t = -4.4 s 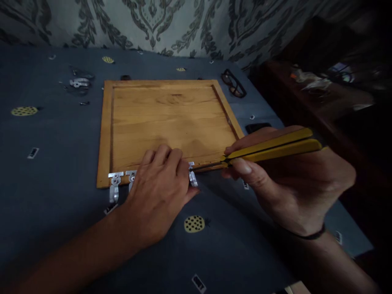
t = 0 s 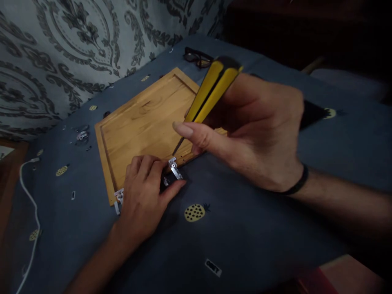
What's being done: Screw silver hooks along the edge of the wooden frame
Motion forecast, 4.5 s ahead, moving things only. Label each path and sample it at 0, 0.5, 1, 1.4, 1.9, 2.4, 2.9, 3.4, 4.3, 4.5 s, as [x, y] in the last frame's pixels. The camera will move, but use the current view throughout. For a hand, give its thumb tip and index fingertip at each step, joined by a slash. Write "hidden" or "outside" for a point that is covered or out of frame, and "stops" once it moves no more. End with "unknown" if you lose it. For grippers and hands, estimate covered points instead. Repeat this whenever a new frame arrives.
yellow and black screwdriver: [204, 101] [185, 127] [180, 138] [179, 135] [176, 144] [177, 141] [182, 133] [179, 138] [163, 143] [161, 149]
right hand: [163, 129]/[193, 130] [158, 148]/[180, 143] [153, 154]/[182, 152] [149, 157]/[169, 146] [156, 168]/[163, 161] [149, 161]/[175, 156] [152, 154]/[177, 153] [151, 158]/[175, 153] [148, 154]/[148, 138] [146, 164]/[150, 153]

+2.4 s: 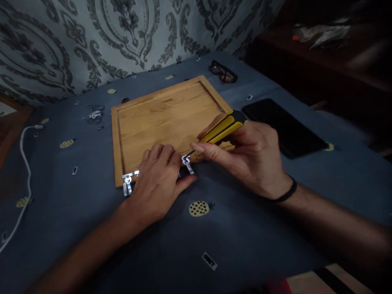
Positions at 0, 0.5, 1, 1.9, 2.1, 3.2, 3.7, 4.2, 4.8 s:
yellow and black screwdriver: [216, 134] [225, 128] [219, 132] [213, 131] [210, 135] [225, 129] [215, 132] [209, 132] [216, 131]
right hand: [186, 147]/[204, 149] [191, 141]/[209, 146] [188, 145]/[205, 146] [199, 137]/[194, 125] [192, 146]/[192, 138] [197, 130]/[214, 137] [190, 141]/[204, 141] [187, 147]/[198, 141] [194, 139]/[201, 136]

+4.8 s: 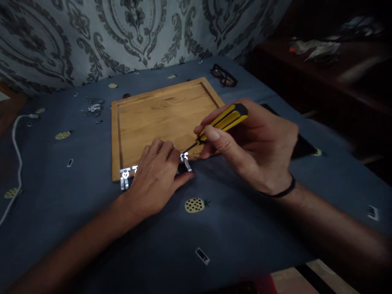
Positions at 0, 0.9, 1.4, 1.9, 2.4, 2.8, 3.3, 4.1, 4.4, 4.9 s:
yellow and black screwdriver: [219, 126] [218, 126] [218, 126] [220, 124] [221, 124] [221, 124] [221, 128] [219, 130] [215, 131] [209, 132]
left hand: [189, 171]/[180, 160] [188, 172]/[178, 161] [186, 172]/[183, 142] [183, 172]/[181, 141] [186, 172]/[182, 143] [187, 170]/[184, 146] [188, 169]/[184, 152] stops
right hand: [198, 132]/[204, 131] [198, 133]/[205, 133] [198, 133]/[206, 134] [202, 129]/[209, 133] [203, 134]/[208, 133] [202, 135]/[209, 134] [202, 134]/[208, 136] [199, 137]/[206, 138] [193, 142]/[203, 140] [187, 149]/[197, 143]

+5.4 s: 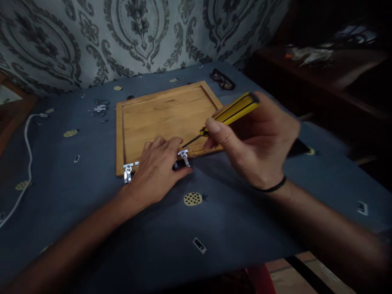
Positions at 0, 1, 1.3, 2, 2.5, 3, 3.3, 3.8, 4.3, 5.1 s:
yellow and black screwdriver: [224, 119] [215, 122] [217, 121] [227, 117] [258, 131] [244, 135] [248, 136] [259, 132] [270, 127] [218, 115]
left hand: [187, 167]/[183, 151] [188, 167]/[184, 150] [177, 149]/[170, 129] [136, 162]/[135, 152] [58, 245]/[58, 230] [88, 221]/[87, 205] [172, 181]/[162, 161] [192, 173]/[179, 156] [189, 169]/[181, 155] [190, 167]/[181, 155]
right hand: [199, 123]/[216, 128] [195, 133]/[212, 135] [197, 128]/[216, 131] [204, 122]/[227, 124] [258, 126]/[250, 123] [242, 132]/[236, 130] [242, 133]/[239, 133] [244, 129]/[246, 125] [254, 123]/[251, 122] [203, 118]/[209, 120]

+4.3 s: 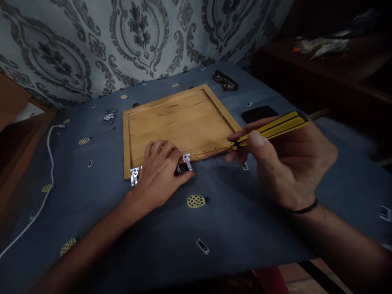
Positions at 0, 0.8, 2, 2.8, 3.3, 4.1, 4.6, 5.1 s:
yellow and black screwdriver: [260, 134] [211, 124] [194, 133] [213, 125] [206, 131] [199, 134] [194, 134] [208, 128]
right hand: [244, 131]/[244, 129] [197, 128]/[203, 128] [180, 145]/[186, 141] [189, 131]/[206, 133] [184, 139]/[202, 140] [188, 145]/[184, 136] [173, 144]/[193, 146] [184, 133]/[205, 140]

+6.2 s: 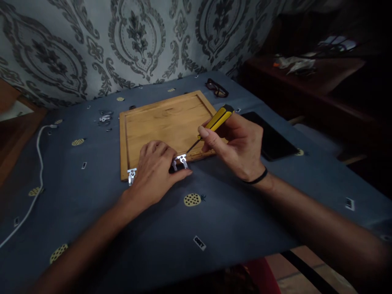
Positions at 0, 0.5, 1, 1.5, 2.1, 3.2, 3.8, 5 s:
yellow and black screwdriver: [211, 126] [239, 137] hidden hidden [253, 203] [256, 216] [256, 210] [258, 219]
silver metal hook: hidden hidden hidden hidden [106, 121] [109, 151] [108, 154] [96, 155]
left hand: [188, 169]/[176, 160] [113, 149]/[111, 146] [74, 146]/[69, 141] [104, 128]/[100, 122] [108, 124]/[104, 118] [105, 147]/[104, 141] [102, 150]/[102, 145] [93, 161]/[89, 156]
right hand: [191, 132]/[209, 140] [223, 135]/[228, 142] unknown

